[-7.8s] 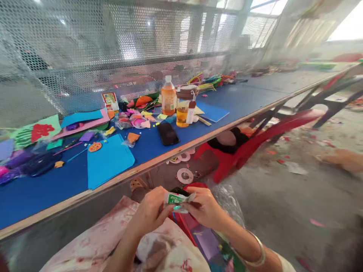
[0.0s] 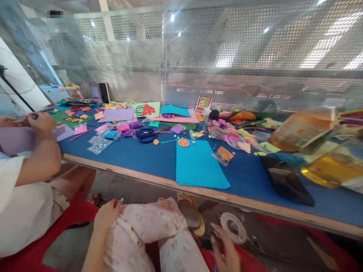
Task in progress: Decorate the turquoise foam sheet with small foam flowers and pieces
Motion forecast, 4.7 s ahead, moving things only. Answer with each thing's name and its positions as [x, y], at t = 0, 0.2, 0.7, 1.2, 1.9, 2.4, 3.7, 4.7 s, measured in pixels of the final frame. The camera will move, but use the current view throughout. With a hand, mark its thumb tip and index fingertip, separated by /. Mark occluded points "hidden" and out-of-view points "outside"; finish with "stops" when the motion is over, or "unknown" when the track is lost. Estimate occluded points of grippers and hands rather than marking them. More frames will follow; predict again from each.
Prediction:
small orange foam piece: [156, 142] [156, 142] [156, 142] [156, 142] [163, 133] [168, 126] [173, 123] [168, 131]
right hand: [207, 233]/[205, 222] [189, 223]/[187, 210] [187, 237]/[185, 216] [217, 229]/[203, 219] [216, 148]/[210, 148] [218, 144]/[214, 146] [218, 146]/[213, 149] [216, 147]/[212, 150]

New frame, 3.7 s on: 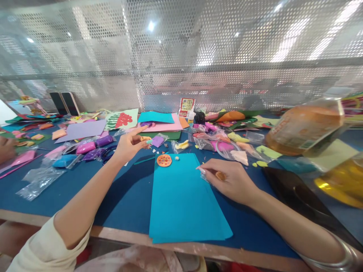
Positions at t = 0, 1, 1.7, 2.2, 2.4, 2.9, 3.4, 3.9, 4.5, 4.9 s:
small orange foam piece: [146, 139] [143, 148] [145, 150] [142, 144] [140, 143] [145, 150] stops
left hand: [151, 142]/[147, 128] [140, 144]/[139, 143] [144, 149]/[145, 147] [142, 143]/[140, 145] [140, 142]/[137, 142] [140, 141]/[138, 137] [136, 142]/[140, 134] [141, 144]/[144, 139] [142, 146]/[144, 140] [142, 147]/[145, 141]
right hand: [204, 170]/[199, 173] [202, 171]/[197, 174] [201, 173]/[198, 177] [202, 173]/[198, 177] [202, 173]/[197, 177] [203, 172]/[196, 166] [185, 171]/[176, 157] [186, 173]/[177, 166] [188, 173]/[178, 167] [188, 173]/[177, 162]

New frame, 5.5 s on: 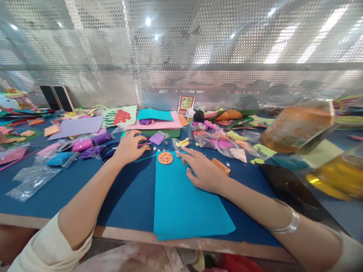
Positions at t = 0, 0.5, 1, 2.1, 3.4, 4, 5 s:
left hand: [148, 146]/[146, 140] [160, 157]/[163, 143] [171, 180]/[174, 148] [150, 152]/[158, 143] [153, 157]/[157, 154] [156, 155]/[165, 147] [167, 165]/[170, 151]
right hand: [190, 169]/[178, 158] [189, 169]/[179, 161] [182, 171]/[180, 163] [188, 168]/[191, 170] [186, 173]/[186, 157] [185, 172]/[184, 156] [189, 163]/[187, 153]

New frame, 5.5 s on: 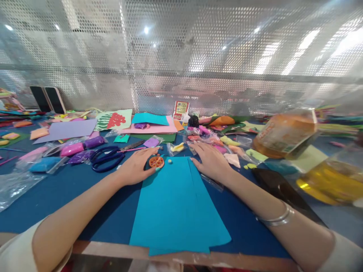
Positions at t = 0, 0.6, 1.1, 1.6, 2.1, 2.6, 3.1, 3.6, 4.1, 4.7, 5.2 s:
left hand: [157, 168]/[159, 151] [154, 162]/[157, 150] [152, 160]/[156, 152] [148, 151]/[154, 145] [153, 155]/[155, 153] [156, 160]/[158, 158] [143, 145]/[145, 145] [151, 151]/[155, 149] [156, 160]/[155, 158] [151, 151]/[151, 151] [159, 164]/[165, 158]
right hand: [193, 158]/[190, 146] [200, 159]/[194, 145] [191, 150]/[187, 140] [179, 146]/[173, 142] [174, 155]/[165, 150] [168, 160]/[161, 155] [186, 143]/[185, 137] [172, 155]/[168, 150] [172, 156]/[165, 151] [180, 145]/[180, 140] [163, 161]/[156, 166]

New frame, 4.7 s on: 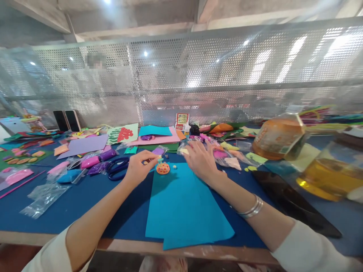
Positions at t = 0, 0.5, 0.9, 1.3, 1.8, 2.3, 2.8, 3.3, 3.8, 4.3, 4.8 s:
left hand: [160, 159]/[160, 158] [168, 169]/[172, 164] [170, 172]/[174, 166] [170, 173]/[173, 168] [170, 174]/[173, 169] [168, 170]/[170, 170] [160, 161]/[159, 162] [157, 159]/[159, 156] [160, 163]/[161, 160] [160, 163]/[163, 161] [165, 168]/[166, 165]
right hand: [184, 152]/[184, 148] [171, 166]/[165, 171] [173, 169]/[173, 166] [171, 168]/[171, 161] [169, 168]/[169, 181] [172, 164]/[175, 176] [176, 161]/[178, 173] [177, 160]/[181, 173] [173, 166]/[171, 171] [175, 166]/[171, 167] [178, 165]/[175, 160]

